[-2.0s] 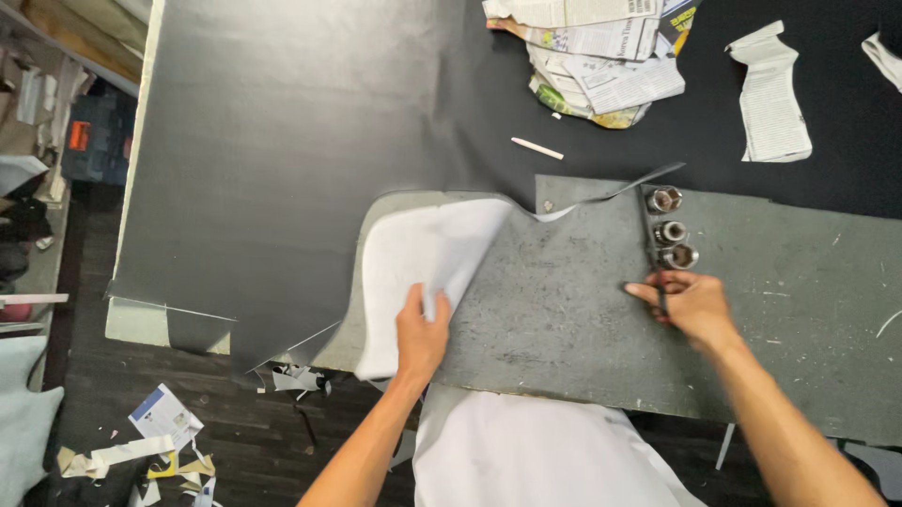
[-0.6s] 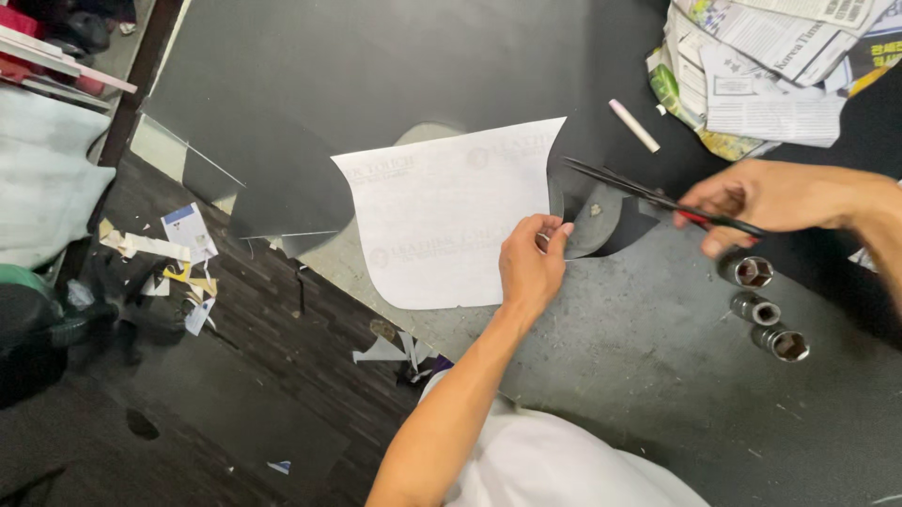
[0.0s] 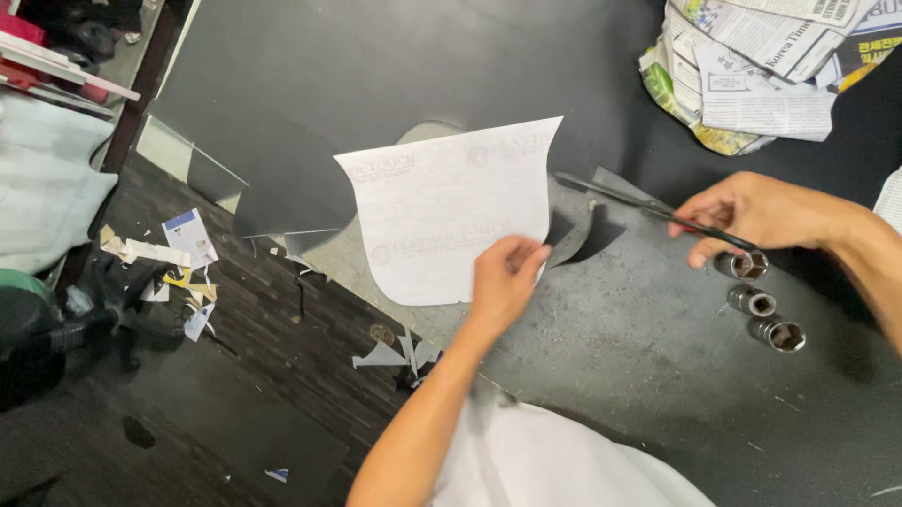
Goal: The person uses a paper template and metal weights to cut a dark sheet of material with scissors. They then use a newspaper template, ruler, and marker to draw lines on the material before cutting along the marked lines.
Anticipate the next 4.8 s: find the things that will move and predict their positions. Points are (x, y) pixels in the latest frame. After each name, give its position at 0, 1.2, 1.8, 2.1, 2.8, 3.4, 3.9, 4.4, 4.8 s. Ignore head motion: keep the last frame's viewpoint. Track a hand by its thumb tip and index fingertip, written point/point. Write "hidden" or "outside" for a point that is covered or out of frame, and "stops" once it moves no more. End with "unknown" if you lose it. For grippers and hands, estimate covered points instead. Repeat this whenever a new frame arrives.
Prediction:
red and black handled scissors: (668, 215) (725, 219) stops
white marking pencil: hidden (647, 94) (483, 273) (480, 266) (492, 298) (589, 315) (621, 259) (517, 202) (620, 252)
cut dark piece with white backing: (451, 211) (428, 202) (373, 169) (376, 168) (379, 168) (327, 189) (466, 195) (417, 199) (462, 202)
cut dark piece with white backing: (571, 232) (515, 229) stops
left hand: (547, 248)/(540, 249) (482, 256)/(474, 254) (399, 252)/(397, 211) (413, 283)/(427, 227) (413, 281)/(428, 224) (276, 153)/(294, 150) (390, 207)/(346, 155) (391, 223)/(353, 164) (388, 260)/(363, 193)
right hand: (691, 268)/(686, 236) (644, 125)/(662, 72) (451, 285)/(448, 261) (436, 284)/(430, 257) (459, 301)/(458, 283) (543, 305)/(547, 290) (556, 261)/(565, 248) (440, 228)/(436, 205) (534, 238)/(570, 233)

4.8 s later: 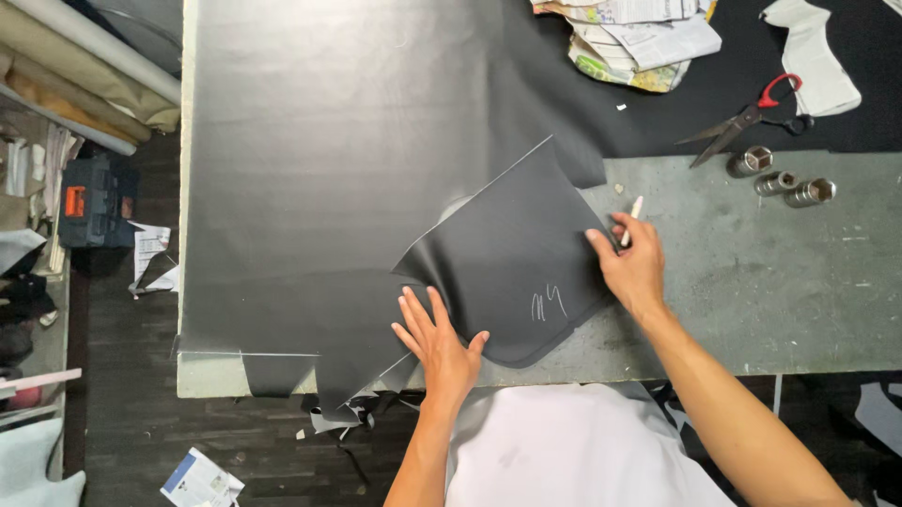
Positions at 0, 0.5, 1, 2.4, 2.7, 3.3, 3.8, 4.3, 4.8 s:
white marking pencil: (631, 220) (559, 255) hidden hidden (856, 227) (603, 56) (620, 13) (529, 313) (478, 353)
cut dark piece with white backing: (505, 253) (507, 244) (613, 276) outside outside hidden hidden hidden hidden
cut dark piece with white backing: (528, 356) (532, 253) (692, 230) outside hidden hidden hidden hidden hidden
rounded newspaper template: hidden hidden (572, 20) (572, 20) (572, 20) (577, 27) outside (481, 243) (395, 289)
newspaper template with red writing: hidden hidden outside outside outside outside outside (593, 155) (593, 155)
left hand: (486, 335)/(430, 293) (540, 306)/(535, 281) (601, 363)/(608, 324) (441, 319)/(448, 307) (491, 323)/(488, 297) (522, 320)/(517, 291) (528, 318)/(521, 291) (453, 289)/(406, 284) (332, 326)/(327, 316)
right hand: (593, 237)/(614, 218) (548, 281)/(547, 273) (626, 298)/(610, 300) outside (850, 240)/(882, 211) (607, 60)/(601, 23) (621, 14)/outside (535, 312)/(514, 298) (478, 351)/(459, 338)

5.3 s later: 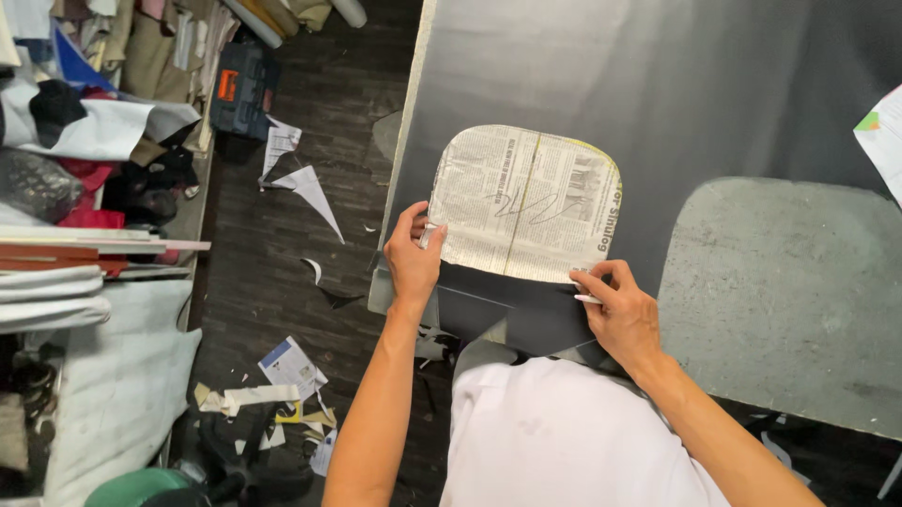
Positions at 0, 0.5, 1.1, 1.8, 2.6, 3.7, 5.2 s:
white marking pencil: (588, 299) (615, 277) (599, 272) (677, 247) (843, 228) (594, 305) hidden
rounded newspaper template: (524, 204) (523, 214) (515, 208) (506, 194) (688, 37) stops
newspaper template with red writing: (884, 141) (884, 141) (884, 141) (884, 141) (901, 121) (499, 237) (519, 219)
left hand: (445, 227)/(425, 202) (510, 252)/(508, 222) (502, 253)/(466, 210) (506, 245)/(440, 207) (737, 236)/(700, 181) (507, 265)/(498, 230) (550, 258)/(520, 210)
right hand: (583, 292)/(574, 275) (582, 284)/(603, 247) (569, 279)/(587, 241) (663, 242)/(676, 223) (824, 210)/(831, 203) (579, 294)/(576, 267) unknown

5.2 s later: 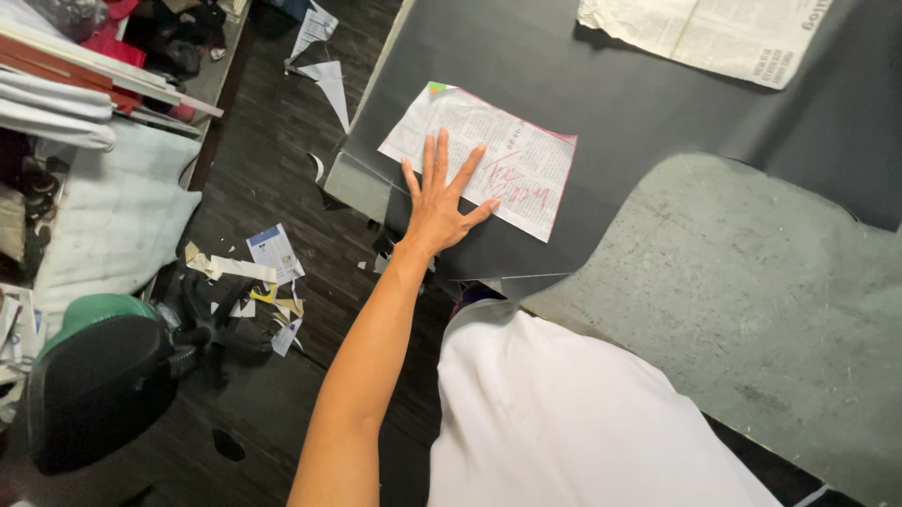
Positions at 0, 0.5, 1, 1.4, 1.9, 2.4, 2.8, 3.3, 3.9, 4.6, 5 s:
large metal socket: hidden hidden hidden hidden hidden hidden hidden (519, 183) (358, 78) (375, 87) (375, 87)
large metal socket: hidden hidden hidden hidden (509, 166) (491, 170) (490, 171) (489, 174) (489, 174) (489, 174) (501, 190)
left hand: (499, 205)/(484, 146) (501, 210)/(484, 152) (506, 203)/(487, 143) (505, 199)/(487, 140) (504, 197)/(479, 136) (425, 158)/(404, 119) (333, 138)/(325, 123) (433, 98)/(427, 83) (435, 95)/(427, 87) (450, 180)/(457, 156) (463, 208)/(467, 178)

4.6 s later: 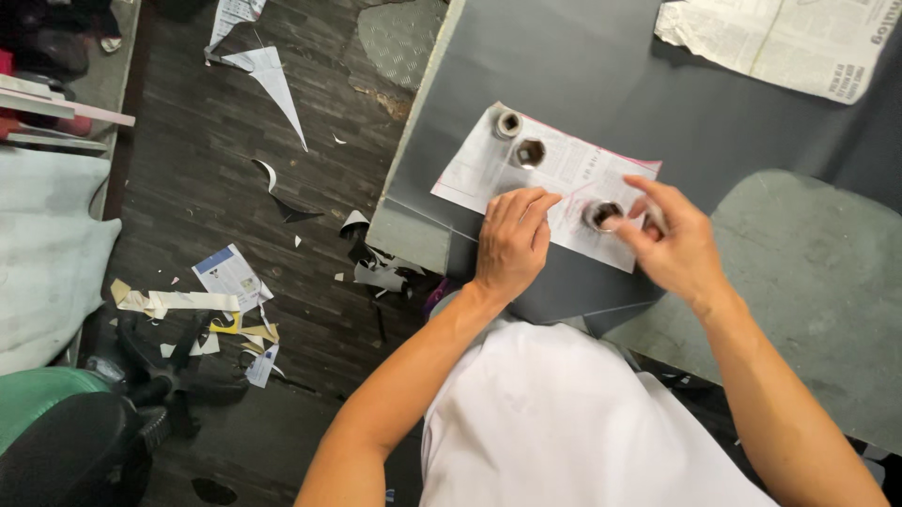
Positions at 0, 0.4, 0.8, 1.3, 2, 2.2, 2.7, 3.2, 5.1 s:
white marking pencil: (657, 218) hidden hidden hidden hidden (633, 127) (669, 256) hidden hidden
large metal socket: (527, 155) (527, 155) (527, 155) (536, 141) (562, 144) stops
small metal socket: (506, 127) (506, 127) (506, 127) (507, 129) (484, 149) stops
large metal socket: (603, 217) (600, 221) (622, 221) (622, 221) (622, 221) (622, 221) (622, 221) (642, 210) (738, 236)
left hand: (544, 217)/(556, 192) (550, 241)/(556, 210) (527, 196)/(494, 161) (529, 189)/(488, 152) (528, 189)/(455, 147) (509, 175)/(467, 123) (524, 171)/(528, 105) (596, 221)/(611, 185) (748, 308)/(747, 270)
right hand: (607, 224)/(624, 177) (608, 240)/(606, 204) (535, 147)/(553, 90) (510, 146)/(513, 111) (526, 159)/(527, 86) (590, 148)/(625, 75) (633, 262)/(654, 228) (632, 232)/(651, 194) unknown

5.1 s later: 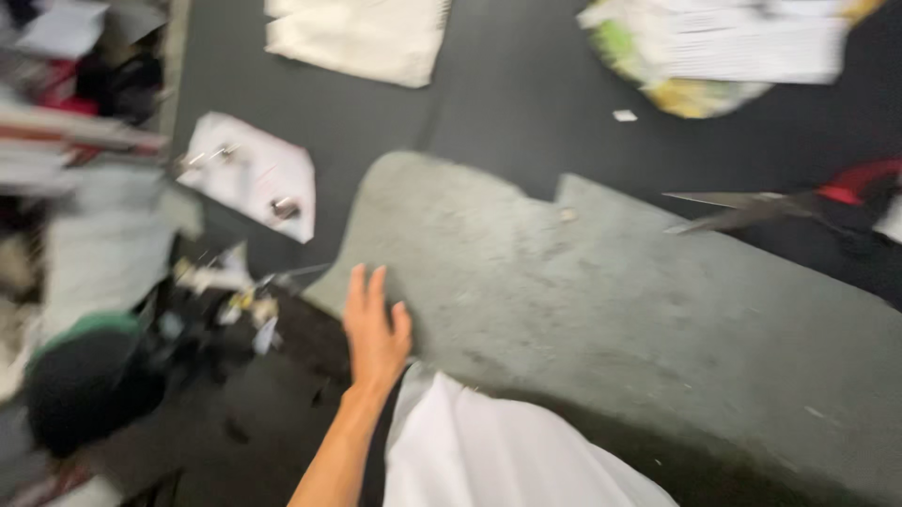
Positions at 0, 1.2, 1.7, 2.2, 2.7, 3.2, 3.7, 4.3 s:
white marking pencil: hidden (639, 375) (494, 338) (397, 313) (400, 316) (372, 287) (246, 277) (178, 234)
long metal ruler: hidden (559, 171) (263, 271) (277, 254) (276, 249) (257, 251) (284, 256) (284, 257)
left hand: (398, 305)/(379, 269) (244, 292)/(158, 261) (163, 236)/(133, 191) (171, 222)/(164, 201) (175, 219)/(169, 200) (188, 220)/(175, 199) (219, 231)/(164, 132) (226, 229)/(167, 128)

